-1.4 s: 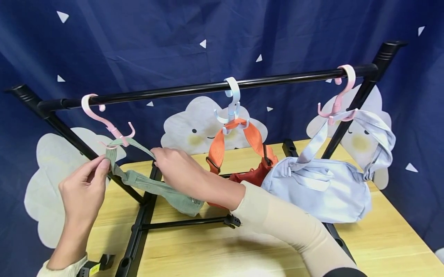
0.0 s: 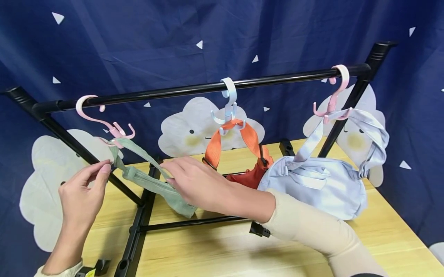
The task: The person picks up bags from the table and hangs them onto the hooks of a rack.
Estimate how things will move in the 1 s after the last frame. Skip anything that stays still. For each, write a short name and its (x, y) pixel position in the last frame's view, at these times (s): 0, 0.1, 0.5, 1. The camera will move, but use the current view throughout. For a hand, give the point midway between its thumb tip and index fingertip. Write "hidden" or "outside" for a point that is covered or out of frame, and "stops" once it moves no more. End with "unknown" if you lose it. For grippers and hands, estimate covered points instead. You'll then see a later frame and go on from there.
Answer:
left hand: (103, 164) (103, 166) (101, 171) (97, 177)
right hand: (163, 174) (165, 176) (180, 183) (214, 179)

